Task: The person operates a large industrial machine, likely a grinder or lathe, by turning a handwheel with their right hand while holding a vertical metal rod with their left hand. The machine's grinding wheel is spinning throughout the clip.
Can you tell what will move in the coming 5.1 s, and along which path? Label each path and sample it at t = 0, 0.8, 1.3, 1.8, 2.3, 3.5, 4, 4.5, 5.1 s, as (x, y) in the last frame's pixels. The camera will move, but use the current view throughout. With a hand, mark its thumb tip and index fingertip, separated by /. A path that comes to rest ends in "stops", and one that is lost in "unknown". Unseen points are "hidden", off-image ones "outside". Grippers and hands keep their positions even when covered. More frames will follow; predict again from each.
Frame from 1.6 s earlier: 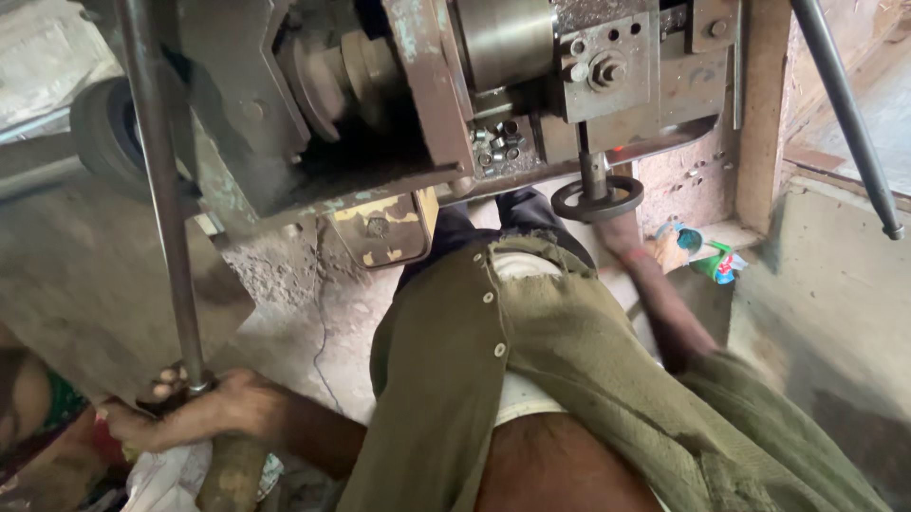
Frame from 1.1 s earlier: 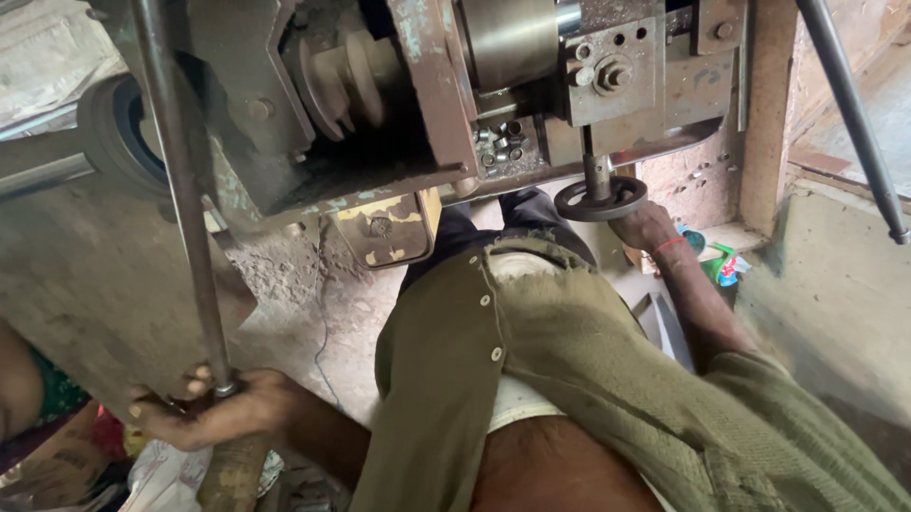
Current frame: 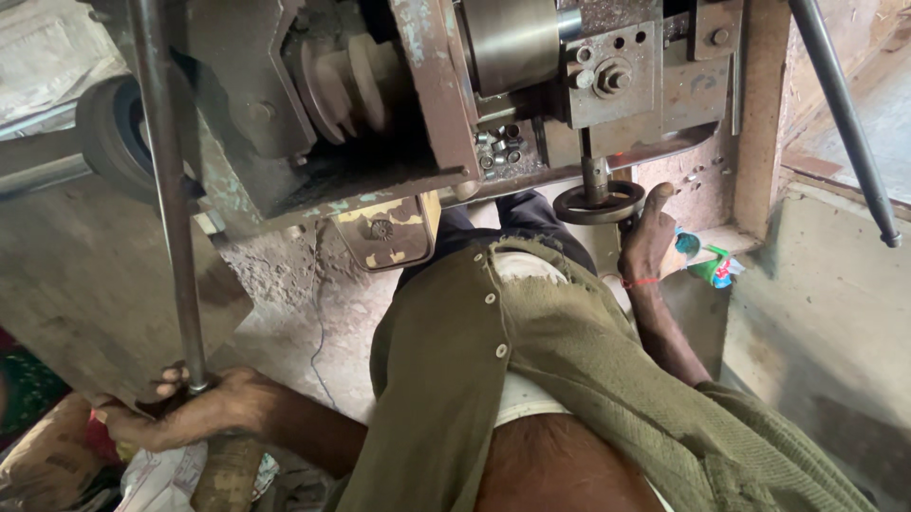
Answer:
left hand: (111, 417)/(102, 386) (116, 419)/(103, 383) (115, 434)/(94, 405) (112, 422)/(107, 382) (110, 416)/(103, 387) (144, 425)/(123, 395) (118, 416)/(105, 383) (109, 418)/(87, 393) (119, 418)/(107, 382)
right hand: (670, 185)/(626, 217) (626, 215)/(618, 212) (575, 207)/(571, 203) (561, 227)/(561, 220) (673, 186)/(623, 218) (596, 213)/(576, 205) (600, 207)/(594, 201) (667, 187)/(616, 197) (613, 206)/(597, 207)

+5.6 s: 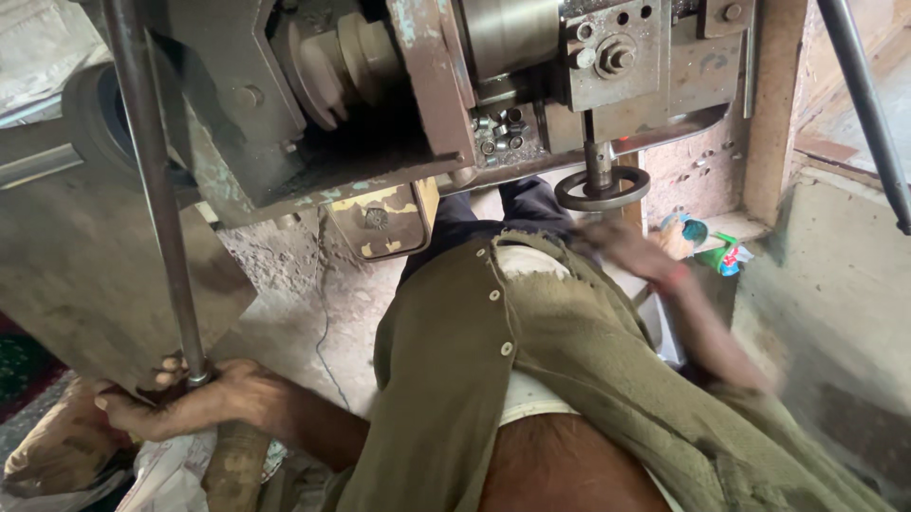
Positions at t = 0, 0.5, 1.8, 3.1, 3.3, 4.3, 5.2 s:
right hand: (599, 228)/(585, 217) (576, 217)/(572, 210) (653, 180)/(618, 192) (586, 190)/(590, 177) (617, 190)/(600, 197) (579, 208)/(576, 208) (571, 218)/(571, 204)

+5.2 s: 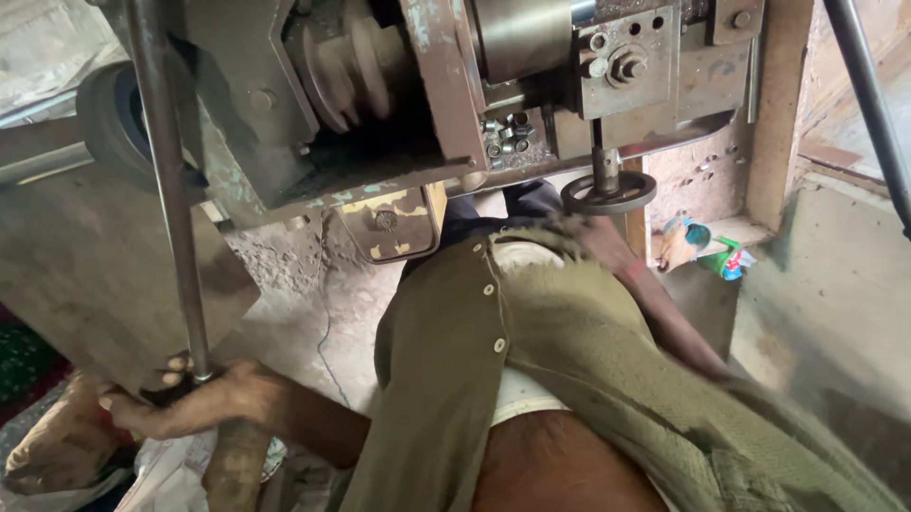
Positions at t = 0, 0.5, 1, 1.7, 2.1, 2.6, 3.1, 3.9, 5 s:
left hand: (119, 408)/(105, 374) (116, 410)/(104, 381) (116, 412)/(110, 385) (117, 409)/(117, 385) (141, 410)/(128, 383) (120, 407)/(110, 377) (118, 413)/(111, 384) (115, 414)/(111, 385) (113, 407)/(125, 386)
right hand: (574, 220)/(574, 206) (630, 190)/(604, 212) (686, 176)/(647, 218) (631, 209)/(620, 201) (606, 204)/(590, 194) (583, 201)/(583, 194) (683, 175)/(635, 202) (612, 203)/(612, 207) (621, 205)/(621, 191)

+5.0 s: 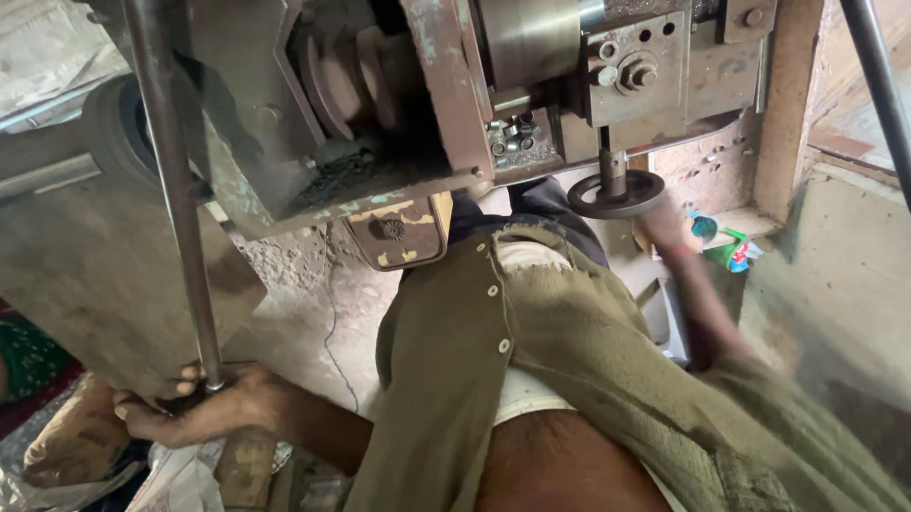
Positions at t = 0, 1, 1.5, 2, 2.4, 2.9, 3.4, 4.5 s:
round metal handwheel: (615, 195) (610, 194) (613, 192) (614, 187) (615, 192) (614, 193) (616, 194) (631, 182)
long steel lever rod: (179, 193) (172, 193) (174, 193) (185, 197) (175, 198) (180, 199) (183, 205) (224, 234)
left hand: (116, 412)/(127, 390) (117, 409)/(125, 388) (116, 410)/(114, 381) (147, 419)/(142, 382) (118, 411)/(127, 388) (122, 413)/(118, 386) (120, 414)/(113, 384) (213, 366)/(155, 404)
right hand: (623, 202)/(624, 187) (692, 176)/(648, 217) (626, 198)/(624, 194) (609, 199)/(591, 190) (627, 195)/(619, 193) (685, 179)/(637, 183) (696, 175)/(651, 212) (625, 195)/(607, 185)

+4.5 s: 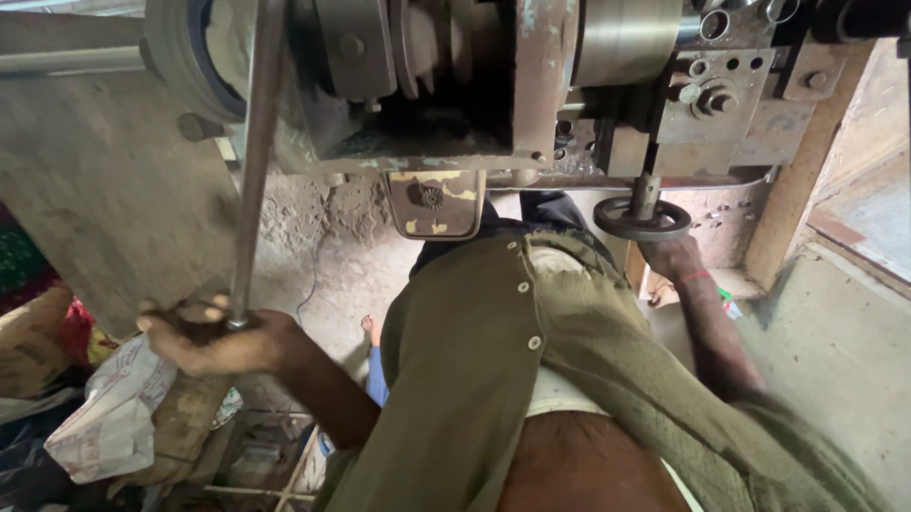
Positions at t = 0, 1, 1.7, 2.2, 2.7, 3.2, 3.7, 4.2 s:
long steel lever rod: (256, 164) (246, 155) (252, 153) (228, 153) (230, 145) (231, 140) (228, 144) (243, 149)
left hand: (210, 297)/(139, 323) (127, 320)/(118, 286) (234, 331)/(149, 320) (136, 349)/(110, 314) (125, 334)/(110, 294) (122, 327)/(114, 298) (126, 336)/(117, 297) (129, 329)/(135, 286)
right hand: (633, 230)/(619, 217) (725, 223)/(668, 217) (683, 230)/(648, 236) (648, 264)/(634, 251) (600, 237)/(591, 220) (610, 247)/(610, 240) (724, 225)/(666, 235) (704, 227)/(662, 241)

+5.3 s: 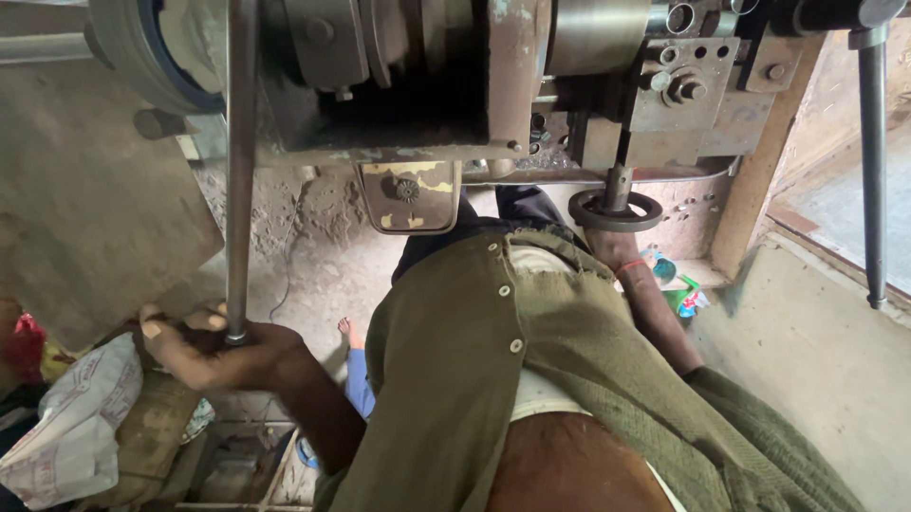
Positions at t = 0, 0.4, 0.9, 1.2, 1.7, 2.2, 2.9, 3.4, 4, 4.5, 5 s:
round metal handwheel: (615, 210) (614, 210) (612, 210) (623, 214) (641, 214) (649, 198) (654, 203) (639, 208) (635, 211) (638, 212) (651, 216)
long steel lever rod: (241, 171) (249, 172) (240, 170) (256, 173) (289, 182) (288, 200) (296, 191) (273, 178) (265, 176) (273, 184) (276, 179)
left hand: (220, 314)/(166, 341) (229, 315)/(167, 332) (215, 309)/(165, 337) (174, 328)/(164, 300) (186, 325)/(188, 286) (237, 308)/(184, 331) (239, 318)/(175, 336) (248, 316)/(182, 341) (231, 318)/(168, 343) (227, 315)/(160, 333) (148, 353)/(149, 318)
right hand: (583, 213)/(585, 200) (587, 211)/(583, 199) (584, 216)/(578, 211) (592, 218)/(585, 213) (608, 218)/(601, 209) (615, 207)/(605, 200) (618, 208)/(611, 207) (603, 211)/(601, 206) (613, 222)/(596, 213) (632, 212)/(632, 208) (614, 213)/(621, 206)

